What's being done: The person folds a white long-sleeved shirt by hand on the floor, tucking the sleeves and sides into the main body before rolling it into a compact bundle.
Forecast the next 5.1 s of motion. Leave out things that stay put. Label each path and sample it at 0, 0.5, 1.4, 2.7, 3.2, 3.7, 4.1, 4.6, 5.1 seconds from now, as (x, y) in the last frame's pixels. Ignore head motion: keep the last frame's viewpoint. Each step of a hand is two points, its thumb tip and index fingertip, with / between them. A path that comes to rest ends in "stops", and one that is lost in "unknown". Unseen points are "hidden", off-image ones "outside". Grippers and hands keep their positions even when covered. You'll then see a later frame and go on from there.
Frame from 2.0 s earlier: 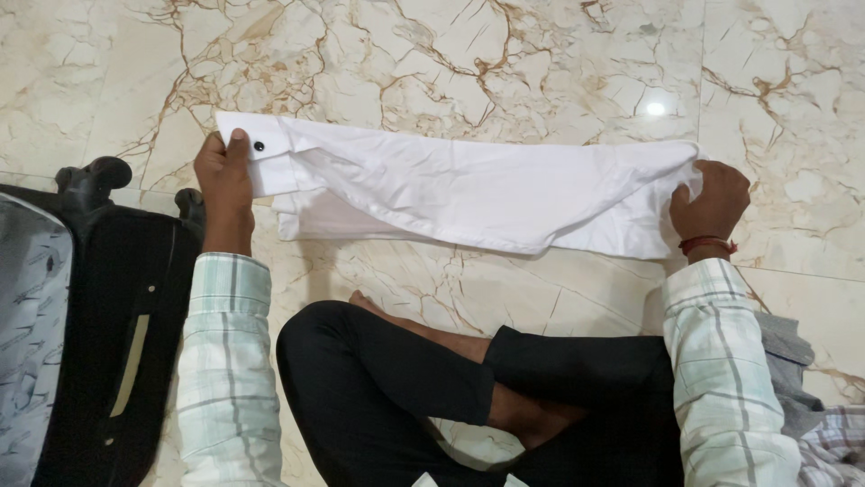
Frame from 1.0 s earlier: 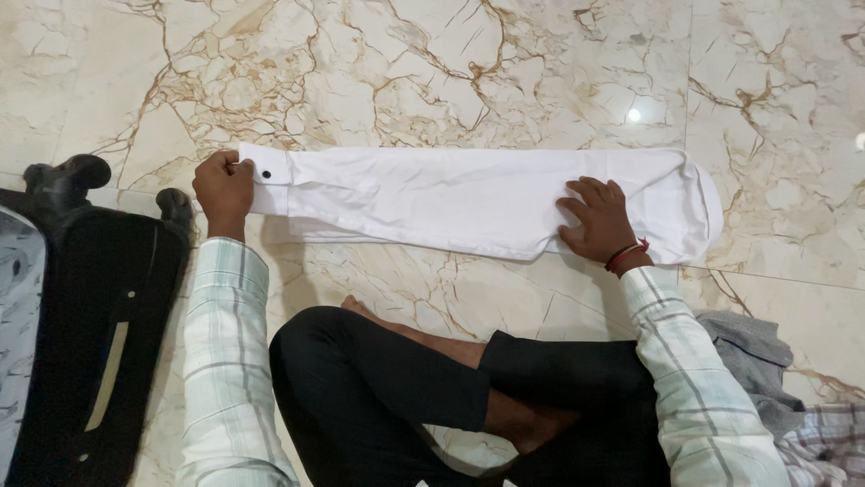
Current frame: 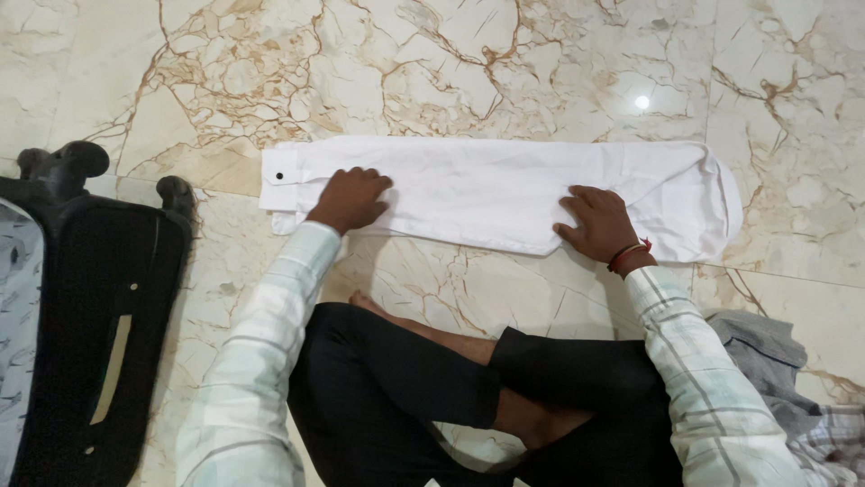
left hand: (384, 207)/(386, 186) (428, 193)/(427, 185) (384, 177)/(381, 178) (236, 249)/(225, 246) (371, 181)/(375, 176) (463, 209)/(467, 194) (457, 189)/(450, 150) (473, 197)/(437, 141) (493, 212)/(496, 174)
right hand: (559, 228)/(564, 202) (561, 227)/(566, 202) (563, 227)/(569, 202) (563, 228)/(568, 203) (553, 204)/(556, 183) (527, 192)/(551, 144) (522, 200)/(549, 153) (516, 207)/(539, 161) (496, 212)/(503, 173)

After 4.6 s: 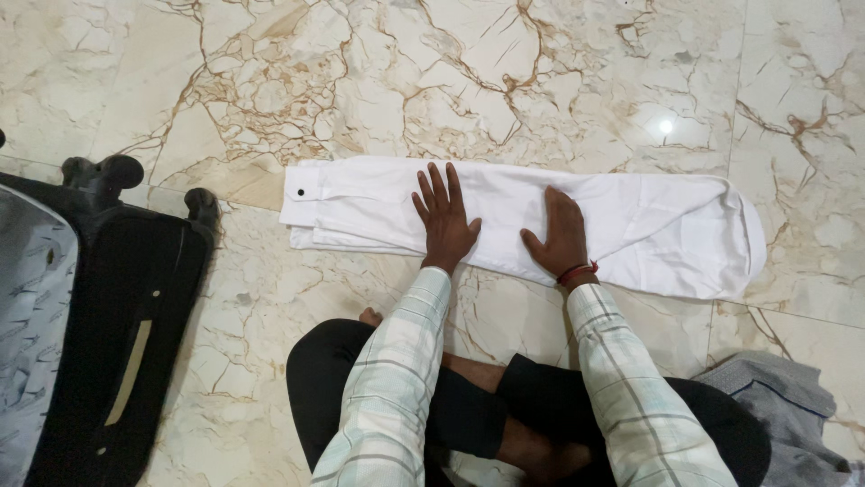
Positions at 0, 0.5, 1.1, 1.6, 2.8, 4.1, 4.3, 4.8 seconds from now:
white long-sleeved shirt: (514, 223) (516, 222) (511, 219) (508, 220) (521, 219) (534, 226) (544, 230) (551, 232)
left hand: (481, 221)/(447, 165) (501, 236)/(505, 199) (509, 236)/(494, 185) (474, 197)/(444, 162) (505, 222)/(492, 183) (429, 205)/(405, 174) (393, 192)/(375, 158) (351, 221)/(315, 201)
right hand: (525, 232)/(549, 188) (504, 237)/(513, 199) (508, 228)/(517, 196) (507, 227)/(515, 198) (511, 223)/(516, 198) (548, 233)/(558, 201) (555, 236)/(564, 204) (564, 241)/(572, 212)

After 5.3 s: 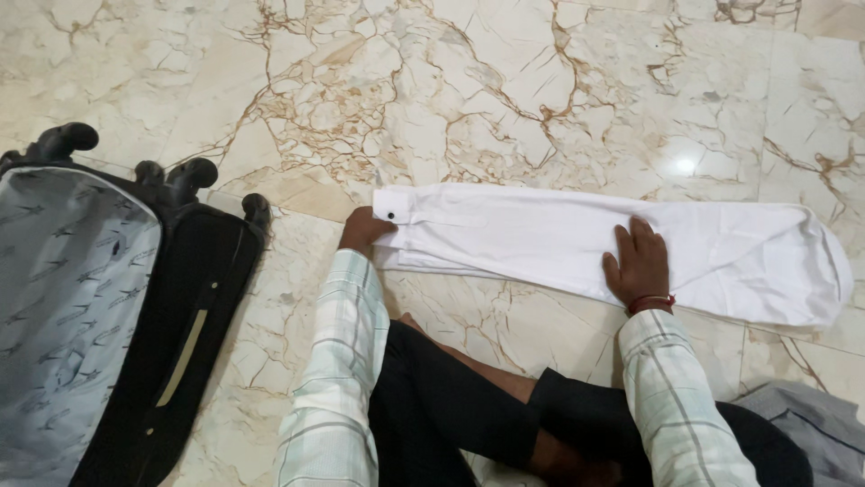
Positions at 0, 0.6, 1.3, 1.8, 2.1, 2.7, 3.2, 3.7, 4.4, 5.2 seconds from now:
white long-sleeved shirt: (595, 248) (598, 249) (604, 249) (624, 248) (647, 249) (663, 248) stops
left hand: (392, 229)/(386, 221) (411, 202)/(401, 208) (415, 201)/(411, 187) (453, 192)/(444, 171) (540, 232)/(525, 183) (528, 251)/(529, 211) (526, 234)/(524, 232) (531, 248)/(531, 241) (540, 249)/(542, 242) (543, 263)/(553, 258)
right hand: (607, 255)/(618, 227) (609, 256)/(623, 228) (530, 221)/(557, 193) (502, 205)/(500, 191) (549, 200)/(519, 197) (563, 238)/(558, 224) (554, 253)/(555, 227) (559, 250)/(565, 227) (551, 254)/(554, 227) (555, 249)/(557, 233)

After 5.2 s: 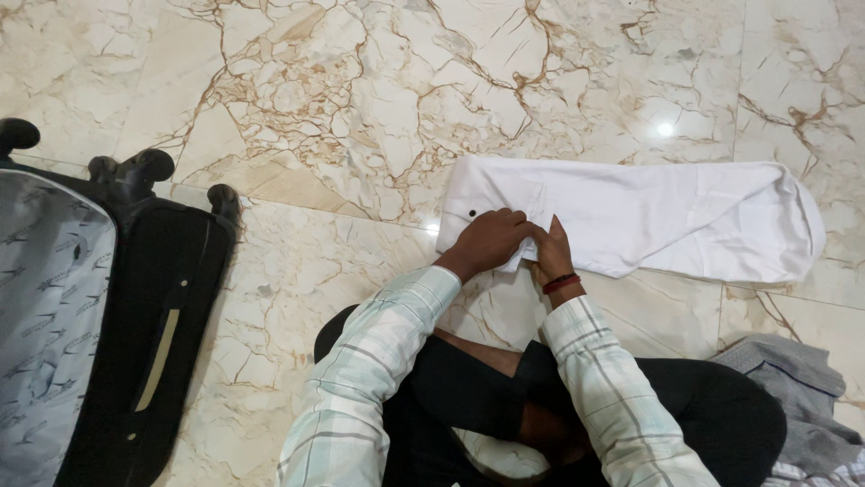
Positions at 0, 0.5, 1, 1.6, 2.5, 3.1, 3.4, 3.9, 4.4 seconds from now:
left hand: (517, 240)/(527, 234) (505, 205)/(514, 194) (525, 187)/(523, 177) (523, 176)/(520, 159) (476, 225)/(470, 180) (479, 225)/(464, 172) (473, 220)/(469, 173) (474, 231)/(453, 163) (453, 259)/(438, 172)
right hand: (529, 225)/(530, 209) (513, 231)/(515, 213) (504, 226)/(514, 206) (501, 229)/(516, 206) (520, 202)/(545, 166) (510, 214)/(537, 174) (466, 214)/(474, 180) (474, 214)/(492, 178) (483, 234)/(518, 186)

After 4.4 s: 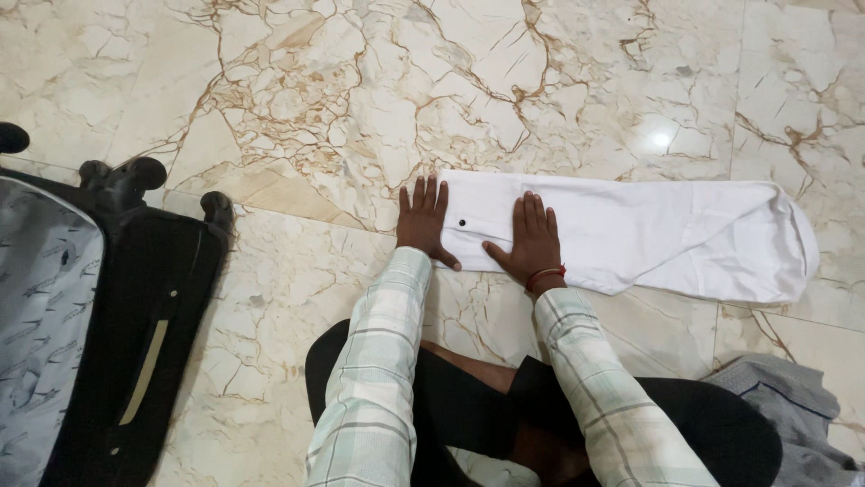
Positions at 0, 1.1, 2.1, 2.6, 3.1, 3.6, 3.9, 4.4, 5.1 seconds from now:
white long-sleeved shirt: (626, 235) (586, 249) (610, 255) stops
left hand: (454, 270)/(441, 182) (427, 197)/(420, 177) (516, 236)/(507, 195) (537, 251)/(520, 202) (534, 266)/(524, 215) (541, 261)/(527, 204) (534, 244)/(529, 198) (528, 240)/(527, 197) (529, 256)/(514, 192)
right hand: (485, 245)/(521, 198) (468, 251)/(484, 218) (567, 228)/(547, 216) (557, 232)/(565, 219) (552, 250)/(581, 224) (555, 243)/(585, 217) (519, 223)/(540, 198) (511, 223)/(531, 195) (532, 223)/(565, 194)

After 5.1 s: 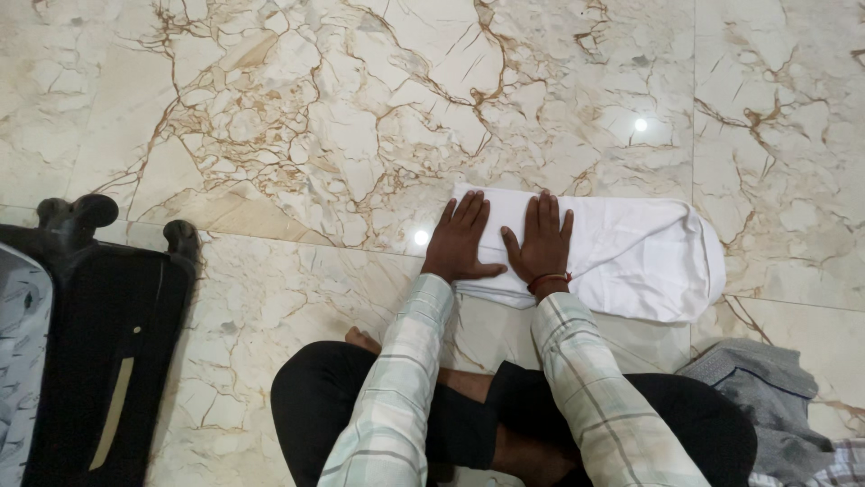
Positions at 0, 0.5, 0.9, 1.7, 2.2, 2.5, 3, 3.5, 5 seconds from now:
left hand: (502, 265)/(482, 201) (511, 270)/(506, 204) (505, 270)/(478, 201) (474, 304)/(470, 214) (464, 305)/(441, 214) (483, 302)/(488, 211) (501, 289)/(503, 220) (497, 263)/(500, 223) (491, 261)/(466, 210)
right hand: (504, 230)/(535, 198) (503, 236)/(520, 203) (506, 236)/(529, 203) (499, 292)/(529, 215) (508, 303)/(539, 222) (489, 304)/(511, 217) (455, 296)/(468, 220) (457, 284)/(475, 217) (491, 243)/(512, 209)

